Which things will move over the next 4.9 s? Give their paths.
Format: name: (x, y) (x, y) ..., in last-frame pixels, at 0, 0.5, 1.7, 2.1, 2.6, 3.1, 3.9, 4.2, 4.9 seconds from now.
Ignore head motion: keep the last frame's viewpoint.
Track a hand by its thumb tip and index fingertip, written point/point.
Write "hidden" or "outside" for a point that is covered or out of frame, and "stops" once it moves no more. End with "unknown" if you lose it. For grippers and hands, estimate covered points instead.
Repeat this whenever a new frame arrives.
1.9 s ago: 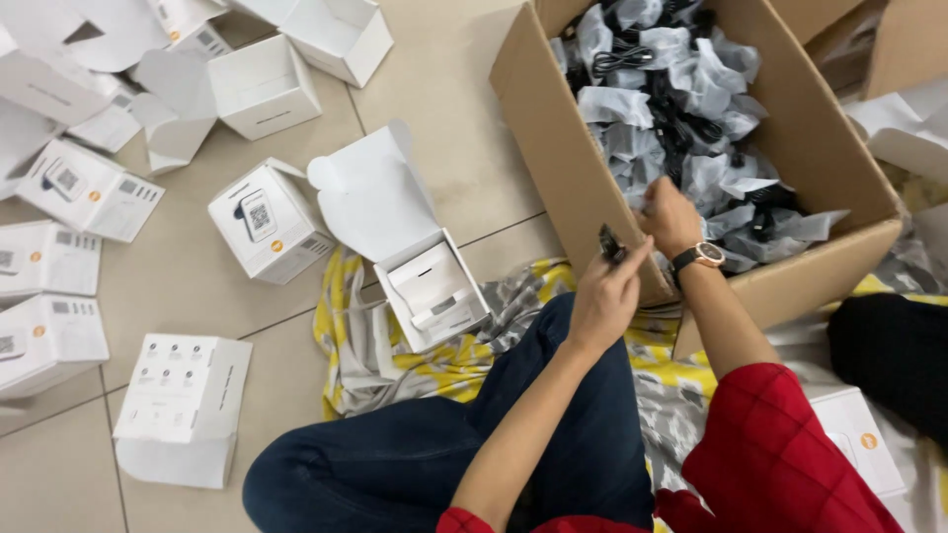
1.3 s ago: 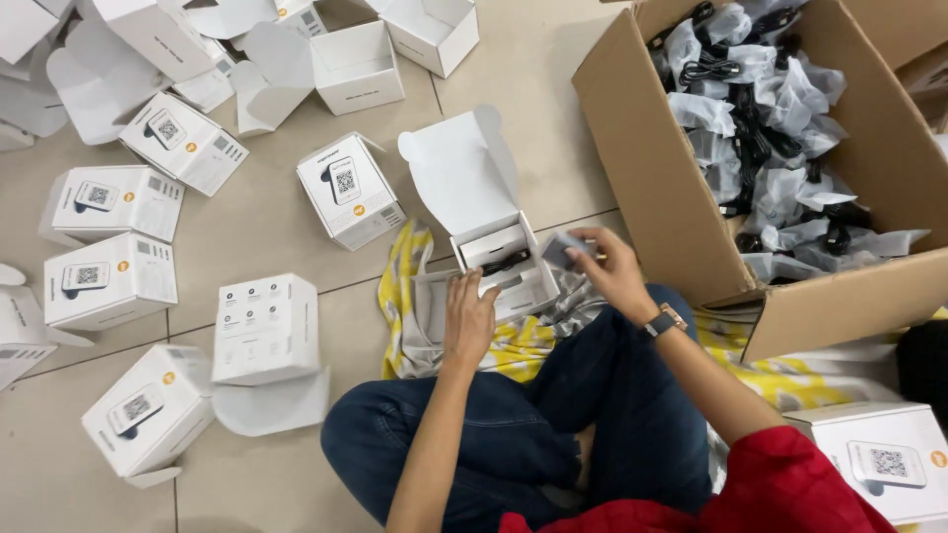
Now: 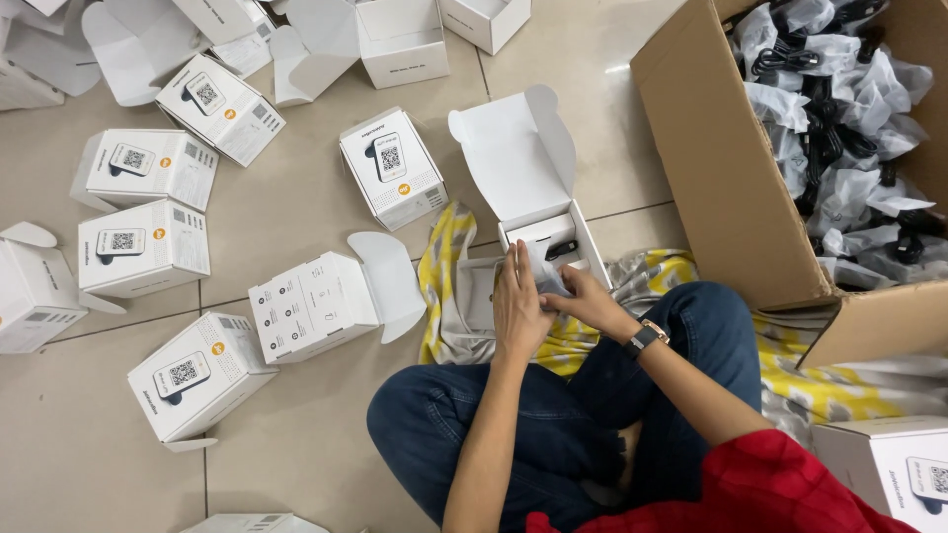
white product box with QR code picture: (552, 252) (552, 252) (545, 256) (544, 257) (543, 256) (543, 259) (539, 261) (541, 267) (546, 268)
white cardboard insert: (477, 292) (477, 292) (477, 292) (477, 292) (477, 292) (477, 292) (477, 292) (471, 294) (528, 257)
left hand: (550, 303)/(516, 241) (553, 300)/(539, 256) (555, 280)/(549, 244) (551, 273)/(539, 242) (551, 278)/(535, 243) (536, 275)/(532, 241) (553, 289)/(542, 265) (530, 268)/(511, 256) (513, 246)/(516, 229)
right hand: (543, 299)/(555, 290) (543, 293)/(550, 269) (582, 289)/(579, 270) (581, 287)/(578, 269) (580, 285)/(578, 268) (580, 288)/(577, 270) (583, 295)/(586, 248) (584, 295)/(590, 246) (584, 292)/(611, 244)

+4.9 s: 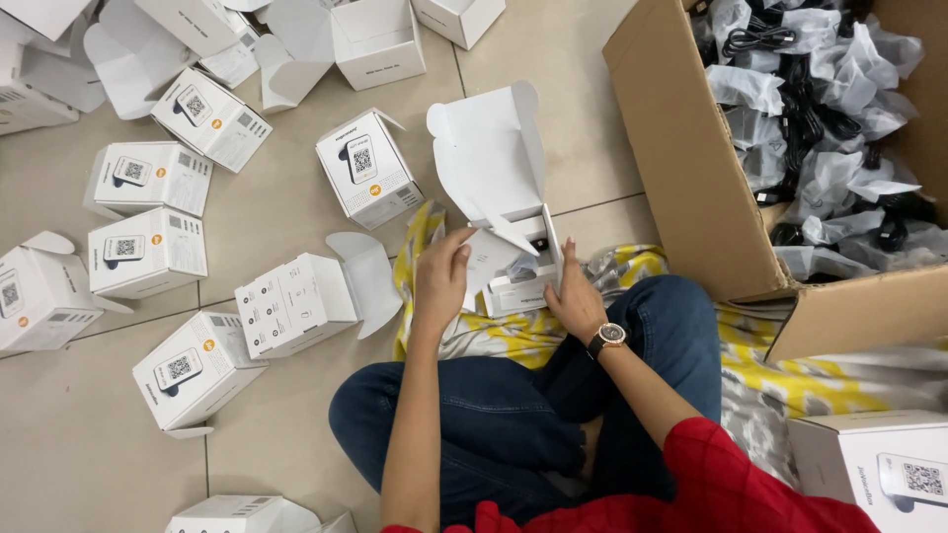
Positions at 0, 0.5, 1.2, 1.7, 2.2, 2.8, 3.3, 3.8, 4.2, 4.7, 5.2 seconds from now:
white cardboard insert: (490, 252) (518, 264) (518, 259) (507, 262) (509, 261) (510, 272) (515, 279) (516, 286) (507, 286) (516, 283) (514, 285)
left hand: (459, 243)/(464, 225) (513, 237)/(524, 230) (516, 234)/(525, 225) (475, 306)/(454, 238) (489, 302)/(459, 233) (488, 294)/(452, 230) (482, 268)/(463, 235) (486, 279)/(460, 236) (472, 258)/(463, 237) (483, 275)/(473, 239) (483, 283)/(475, 244)
right hand: (549, 285)/(573, 236) (544, 294)/(567, 236) (540, 295)/(547, 241) (558, 288)/(551, 241) (557, 286)/(554, 244) (550, 291)/(565, 241) (537, 300)/(563, 244) (553, 291)/(558, 251) (550, 285)/(551, 249) (554, 275)/(557, 241) (566, 278)/(554, 259)

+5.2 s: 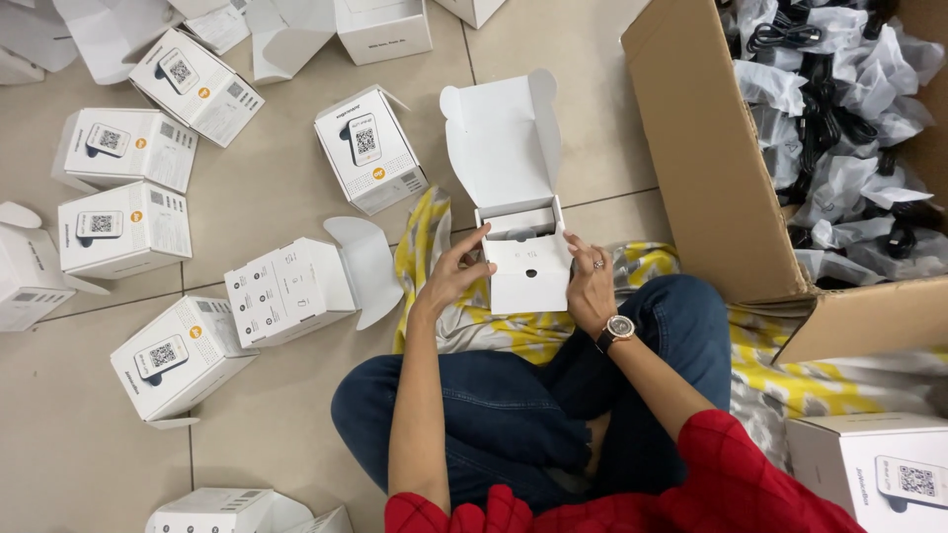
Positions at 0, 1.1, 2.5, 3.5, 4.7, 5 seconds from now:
white cardboard insert: (529, 272) (529, 270) (526, 238) (524, 236) hidden hidden
left hand: (497, 270)/(488, 229) (505, 283)/(491, 228) (520, 262)/(526, 230) (504, 218)/(468, 188) (506, 308)/(499, 285) (461, 249)/(437, 235)
right hand: (582, 267)/(573, 247) (579, 282)/(570, 227) (546, 285)/(566, 226) (552, 272)/(570, 225) (570, 278)/(577, 262) (648, 227)/(653, 201)

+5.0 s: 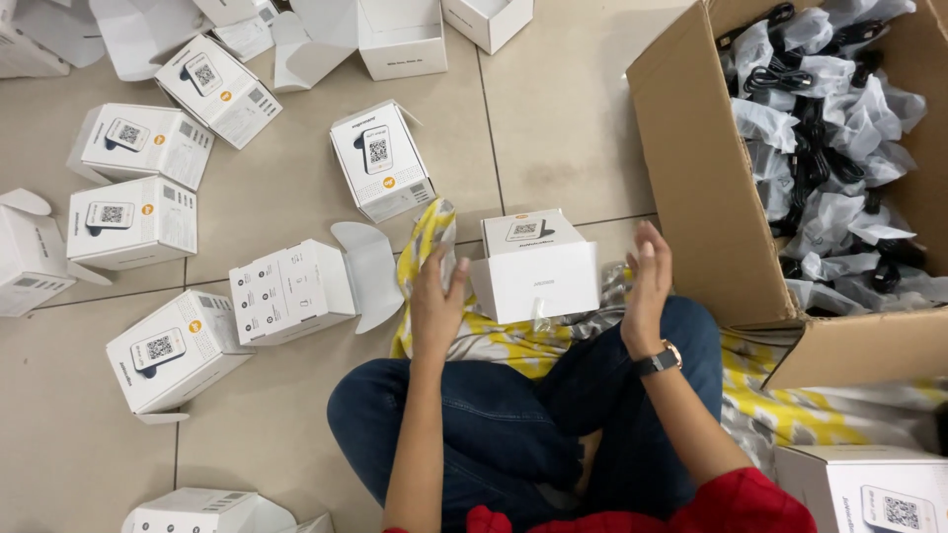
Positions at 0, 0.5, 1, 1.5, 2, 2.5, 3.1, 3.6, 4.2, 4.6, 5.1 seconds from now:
white product box with QR code picture: (538, 266) (524, 254) (526, 256) (525, 254) (532, 250) (527, 242) (533, 248) (528, 242) outside outside (839, 485)
left hand: (467, 262)/(442, 248) (527, 297)/(506, 307) (540, 317)/(513, 279) (538, 315)/(494, 275) (527, 289)/(491, 263) (512, 293)/(481, 256) (495, 269)/(497, 282) (491, 277)/(483, 275) (902, 455)/(874, 397) (858, 498)/(837, 450) (587, 285)/(574, 257)
right hand: (645, 252)/(650, 227) (549, 276)/(578, 252) (549, 282)/(570, 278) (544, 286)/(578, 272) (568, 273)/(576, 265) (554, 286)/(564, 269) (568, 264)/(576, 271) (563, 274)/(564, 271) outside outside (618, 337)/(635, 309)

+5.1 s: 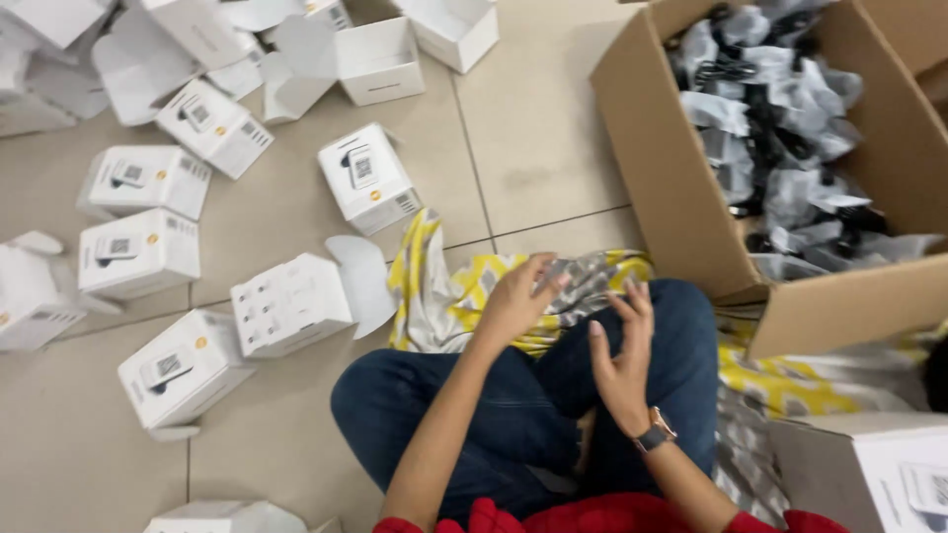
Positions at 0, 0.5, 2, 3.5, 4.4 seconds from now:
white product box with QR code picture: (290, 305) (306, 290) (390, 280) (509, 278) (502, 267)
left hand: (565, 279)/(553, 254) (343, 292)/(303, 293) (495, 306)/(473, 287) (507, 325)/(476, 317) (478, 295)/(464, 292)
right hand: (595, 325)/(608, 298) (398, 307)/(400, 312) (424, 248)/(419, 252) (509, 289)/(513, 257) (525, 302)/(545, 250)

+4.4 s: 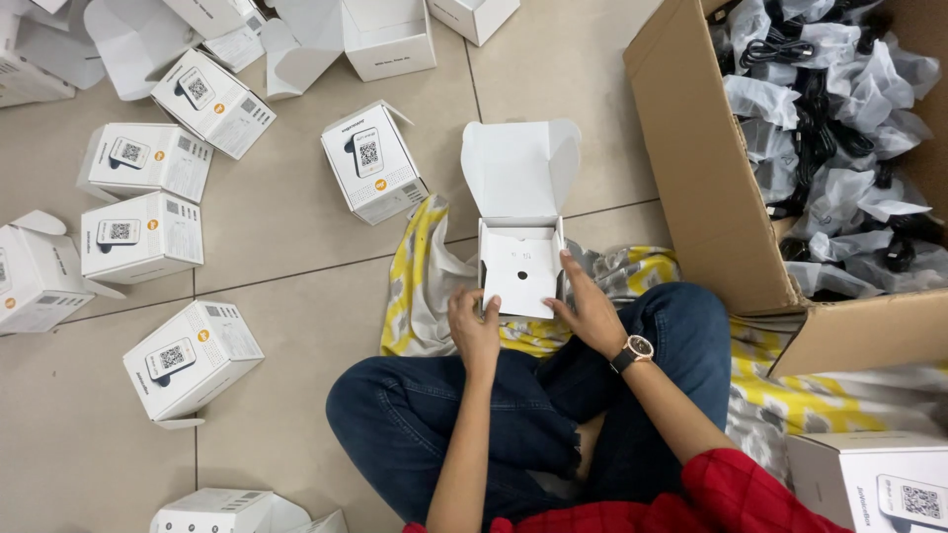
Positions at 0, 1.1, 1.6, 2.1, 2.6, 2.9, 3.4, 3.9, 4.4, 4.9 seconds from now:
white cardboard insert: (520, 272) (522, 256) (533, 249) (535, 265) (519, 252) stops
left hand: (497, 299)/(481, 295) (508, 288)/(468, 243) (508, 273)/(525, 223) (518, 272)/(524, 251) (536, 300)/(531, 287) (541, 298)/(521, 285) (548, 293)/(518, 278) (621, 260)/(606, 228) (821, 236)/(781, 244) (799, 244)/(783, 223)
right hand: (546, 304)/(567, 250) (542, 310)/(569, 245) (543, 309)/(558, 256) (540, 312)/(577, 241) (543, 310)/(554, 260) (541, 308)/(553, 262) (540, 307)/(557, 252) (646, 222)/(664, 180) (771, 281)/(775, 249) (744, 252)/(740, 248)

